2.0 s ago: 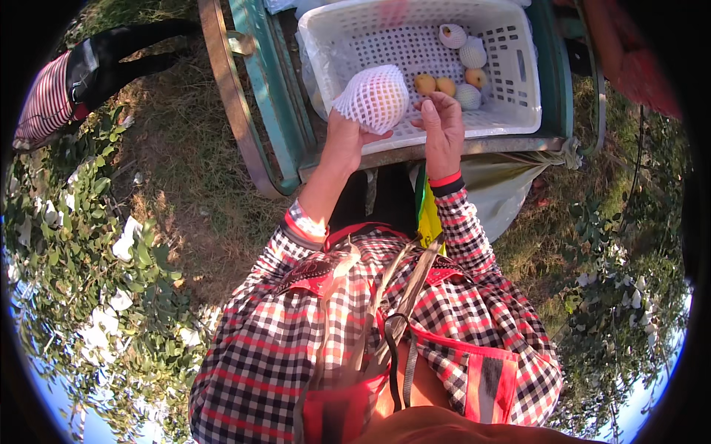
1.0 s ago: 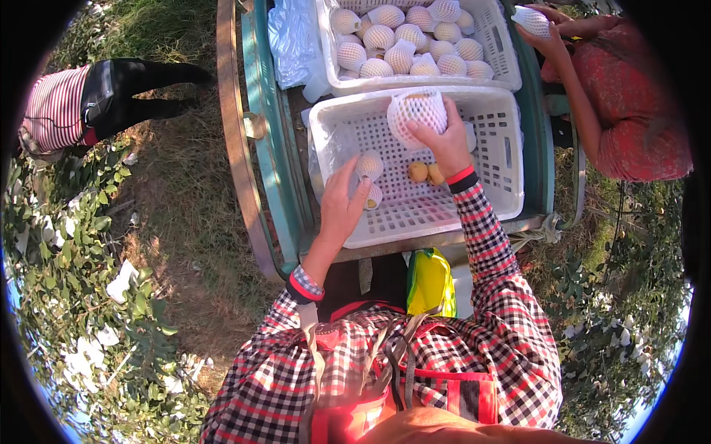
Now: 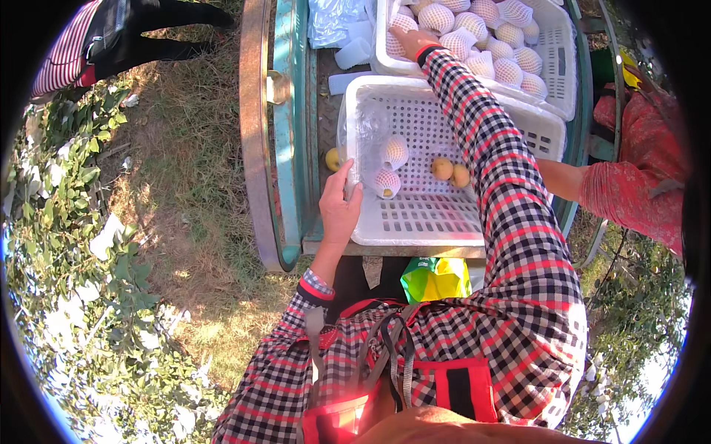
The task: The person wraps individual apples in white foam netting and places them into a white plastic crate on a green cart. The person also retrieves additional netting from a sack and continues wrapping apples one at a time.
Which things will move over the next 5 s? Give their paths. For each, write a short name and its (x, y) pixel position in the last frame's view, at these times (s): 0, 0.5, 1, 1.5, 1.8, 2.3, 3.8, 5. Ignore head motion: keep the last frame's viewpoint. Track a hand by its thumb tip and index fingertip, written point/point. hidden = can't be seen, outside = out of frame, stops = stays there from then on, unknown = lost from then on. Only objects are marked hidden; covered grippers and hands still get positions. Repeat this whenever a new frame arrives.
white foam net sleeve: (353, 53) (361, 52) (379, 80) (405, 177) (397, 207) (386, 240) (424, 246) (404, 247)
yellow apple: (442, 169) (442, 169) (442, 169) (442, 169) (442, 169) (442, 169) (444, 241) (400, 238)
left hand: (355, 181)/(343, 158) (367, 70)/(343, 46) (360, 76)/(344, 61) (371, 172)/(351, 141) (363, 195)/(356, 180) (359, 228)/(367, 224) (411, 264)/(421, 211) (393, 236)/(383, 192)
right hand: (403, 48)/(393, 27) (428, 172)/(430, 161) (425, 165)/(438, 142) (421, 191)/(415, 180) (412, 218)/(410, 208) (402, 243)/(397, 229) (431, 249)/(461, 214) (408, 242)/(421, 239)

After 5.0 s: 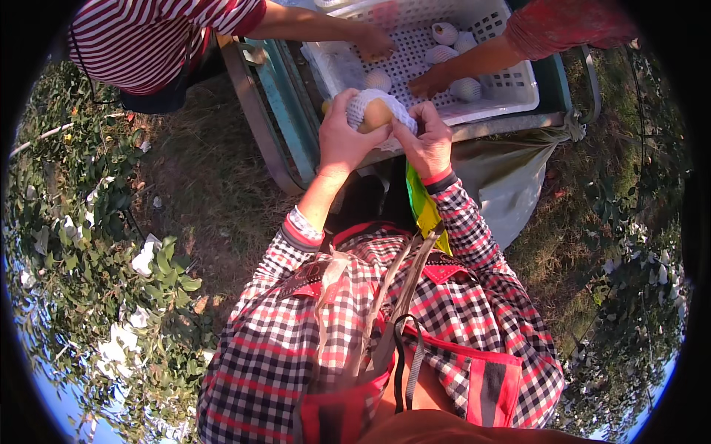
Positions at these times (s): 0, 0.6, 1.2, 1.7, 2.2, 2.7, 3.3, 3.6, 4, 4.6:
white foam net sleeve: (374, 109) (397, 70) (351, 70) (362, 63) stops
yellow apple: (377, 113) (397, 73) (353, 71) (362, 63) stops
red-yellow apple: hidden (379, 50) (379, 50) (410, 65) (399, 29) (390, 56) (355, 69) (340, 109) outside outside
left hand: (381, 129)/(356, 96) (349, 117)/(323, 101) (318, 91)/(317, 90) (322, 97)/(320, 96) (313, 103)/(308, 96) (349, 100)/(345, 89) (365, 101)/(344, 73) (365, 130)/(334, 90) (298, 126)/(265, 103) (273, 143)/(263, 125)
right hand: (394, 125)/(406, 119) (396, 57)/(406, 57) (357, 74)/(365, 62) (410, 82)/(418, 75) (440, 33)/(391, 38) (427, 51)/(387, 56) (394, 59)/(364, 70) (368, 103)/(358, 92) outside outside

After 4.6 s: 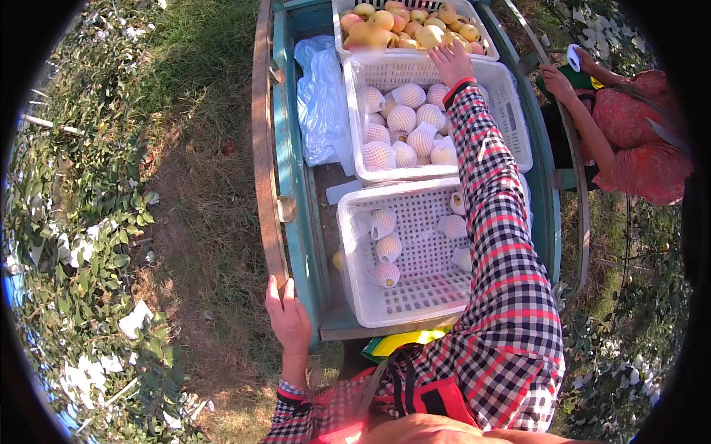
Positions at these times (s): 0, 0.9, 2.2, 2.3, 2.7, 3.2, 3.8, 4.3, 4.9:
yellow-green apple with blush: hidden hidden (491, 210) (493, 210) (462, 230) (459, 250) (429, 213) (384, 90) (336, 26)
white foam net sleeve: hidden hidden hidden (331, 123) (378, 152) (421, 222) (401, 199) (369, 79) (326, 13)
left hand: (294, 300)/(288, 282) (292, 295)/(284, 276) (346, 147)/(342, 146) (340, 138)/(337, 134) (354, 148)/(348, 133) (401, 217)/(392, 202) (401, 194)/(406, 191) (394, 93)/(389, 83) (348, 18)/(333, 24)
right hand: (455, 40)/(445, 41) (467, 234)/(472, 233) (493, 221)/(494, 202) (501, 220)/(493, 203) (459, 250)/(473, 211) (458, 284)/(464, 222) (427, 242)/(439, 187) (389, 101)/(385, 68) (344, 25)/(335, 1)

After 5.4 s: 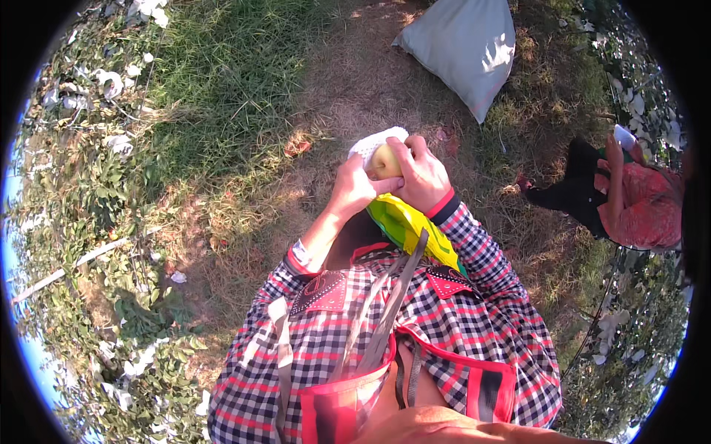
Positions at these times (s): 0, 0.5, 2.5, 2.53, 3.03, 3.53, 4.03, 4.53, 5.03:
yellow-green apple with blush: (386, 161) (349, 28) hidden hidden hidden hidden hidden hidden hidden
white foam net sleeve: (375, 147) (349, 18) hidden hidden hidden hidden hidden hidden hidden
left hand: (398, 179)/(385, 147) (364, 41)/(361, 22) unknown
right hand: (388, 178)/(389, 140) (353, 43)/(354, 11) unknown

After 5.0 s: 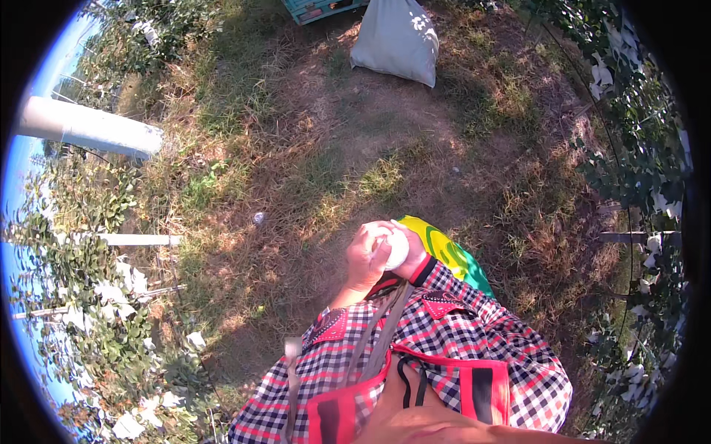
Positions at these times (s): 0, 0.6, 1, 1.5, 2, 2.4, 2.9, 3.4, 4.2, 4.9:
yellow-green apple with blush: (392, 248) (358, 77) (359, 8) outside outside outside outside outside outside outside
white foam net sleeve: (392, 248) (358, 77) (359, 8) outside outside outside outside outside outside outside
left hand: (388, 237)/(387, 228) (354, 56)/(336, 45) (359, 2)/(360, 2) outside outside outside outside outside outside outside
right hand: (397, 219)/(384, 224) (372, 70)/(355, 70) (367, 15)/(358, 13) outside outside outside outside outside outside outside

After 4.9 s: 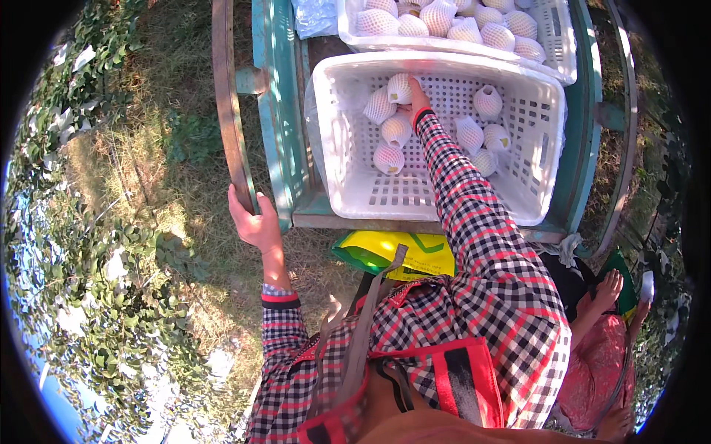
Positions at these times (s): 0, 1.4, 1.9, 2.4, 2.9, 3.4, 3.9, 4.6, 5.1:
yellow-green apple with blush: (401, 89) hidden (377, 88) stops
white foam net sleeve: (401, 89) hidden (377, 88) stops
left hand: (258, 194)/(231, 186) (267, 194)/(239, 183) (269, 188)/(243, 176) (279, 178)/(255, 164) (284, 175)/(261, 160) (278, 174)/(257, 161) (278, 181)/(258, 167) (337, 196)/(345, 182) (394, 255)/(401, 251)
right hand: (409, 76)/(401, 86) (370, 100)/(378, 93) (384, 133)/(389, 128) (346, 267)/(335, 245) (445, 273)/(447, 264) (467, 302)/(472, 297) (448, 203)/(454, 200) (470, 267)/(469, 268) (516, 232)/(537, 242)

